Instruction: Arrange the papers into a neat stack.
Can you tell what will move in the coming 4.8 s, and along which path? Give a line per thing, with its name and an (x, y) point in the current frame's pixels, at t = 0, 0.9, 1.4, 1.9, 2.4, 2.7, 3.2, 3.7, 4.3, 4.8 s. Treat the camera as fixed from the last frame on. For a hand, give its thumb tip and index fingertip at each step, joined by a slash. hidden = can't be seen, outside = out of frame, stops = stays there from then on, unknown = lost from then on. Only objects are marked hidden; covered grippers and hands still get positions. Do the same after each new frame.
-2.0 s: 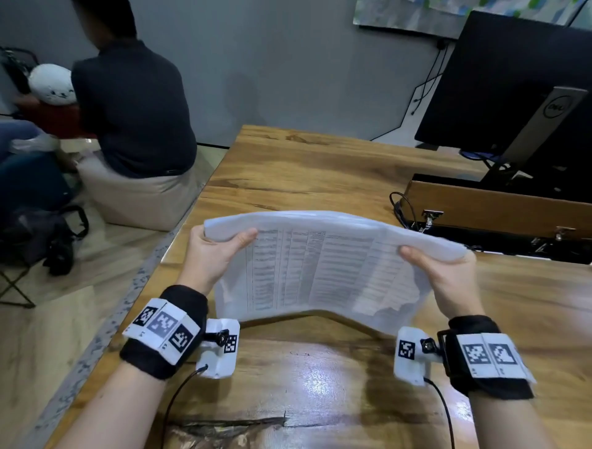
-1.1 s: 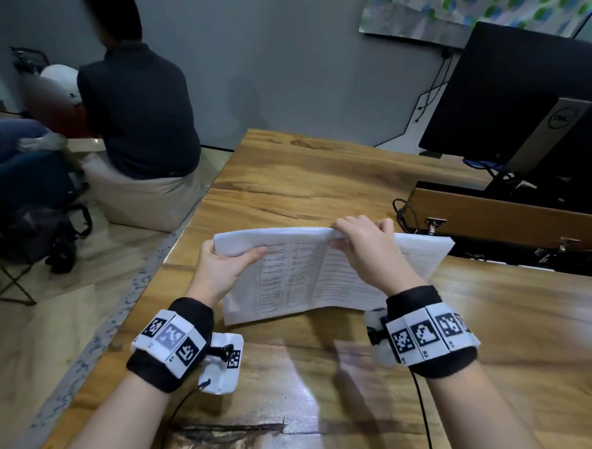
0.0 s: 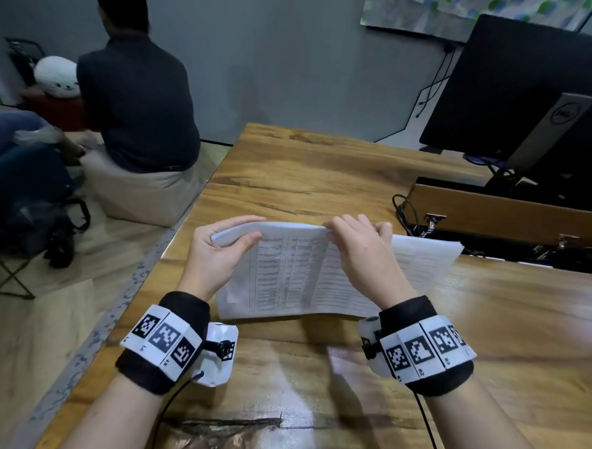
stack of printed white papers: (322, 272) (318, 285) (320, 285) (321, 267) (322, 261) (324, 275) (334, 247) (335, 227) (319, 261) (318, 264)
left hand: (264, 232)/(267, 222) (257, 250)/(260, 246) (262, 252)/(262, 245) (261, 253)/(257, 225) (256, 255)/(249, 242) (266, 297)/(256, 270) (241, 272)/(247, 257) (249, 263)/(255, 251) (258, 274)/(255, 258) (258, 298)/(250, 278)
right hand: (337, 231)/(327, 233) (409, 259)/(419, 250) (389, 281)/(393, 261) (377, 278)/(387, 263) (385, 272)/(396, 255) (381, 287)/(389, 271) (406, 258)/(407, 238) (399, 259)/(407, 239) (371, 289)/(378, 272) (365, 300)/(372, 282)

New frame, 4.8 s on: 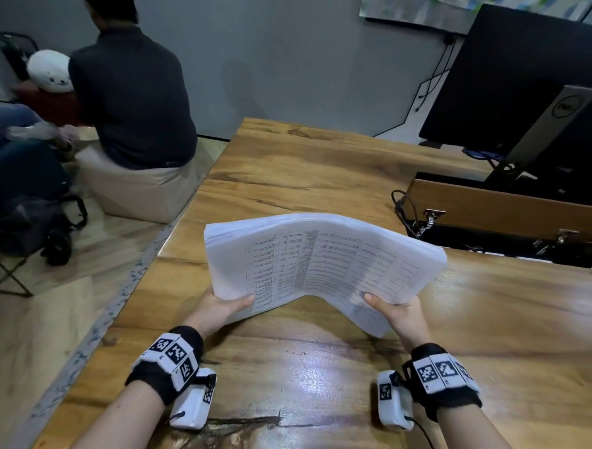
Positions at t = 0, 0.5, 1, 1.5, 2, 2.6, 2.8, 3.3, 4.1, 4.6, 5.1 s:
stack of printed white papers: (316, 261) (319, 259) (319, 261) (315, 269) (314, 262) (320, 252) (335, 239) (334, 227) (328, 222) (309, 225) (301, 244)
left hand: (255, 296)/(247, 276) (262, 226)/(271, 208) (264, 222)/(266, 212) (256, 252)/(248, 233) (257, 277)/(251, 260) (236, 260)/(244, 237) (238, 242)/(236, 240) (311, 243)/(317, 245) (307, 241)/(310, 242) (293, 247)/(291, 230) (279, 259)/(279, 239)
right hand: (364, 298)/(370, 280) (393, 238)/(399, 232) (399, 239)/(407, 232) (390, 264)/(414, 234) (366, 288)/(373, 267) (379, 282)/(380, 271) (384, 277)/(387, 267) (369, 277)/(372, 274) (362, 279)/(357, 274) (358, 281)/(362, 277) (358, 284)/(346, 291)

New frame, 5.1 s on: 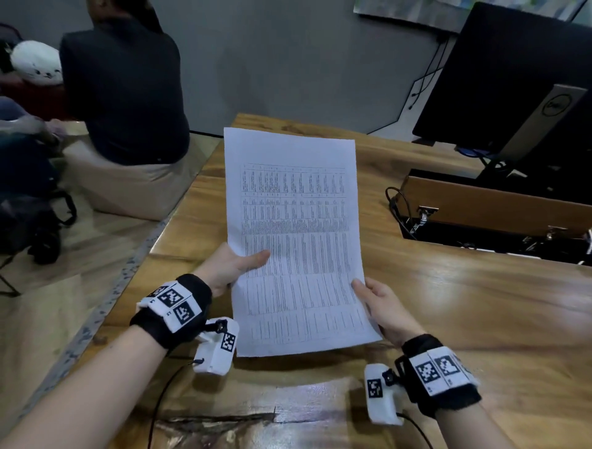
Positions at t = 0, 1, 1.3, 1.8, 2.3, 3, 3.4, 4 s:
stack of printed white papers: (296, 241) (307, 241) (307, 245) (308, 248) stops
left hand: (274, 256)/(274, 235) (264, 265)/(271, 266) (262, 270)/(270, 267) (262, 276)/(260, 272) (263, 269)/(260, 283) (252, 279)/(254, 284) (255, 275)/(255, 282) (254, 269)/(261, 281)
right hand: (352, 280)/(341, 287) (349, 263)/(343, 266) (345, 267)/(340, 274) (357, 283)/(350, 283) (365, 299)/(350, 292) (362, 301)/(359, 294) (364, 298)/(362, 293) (366, 302)/(357, 299)

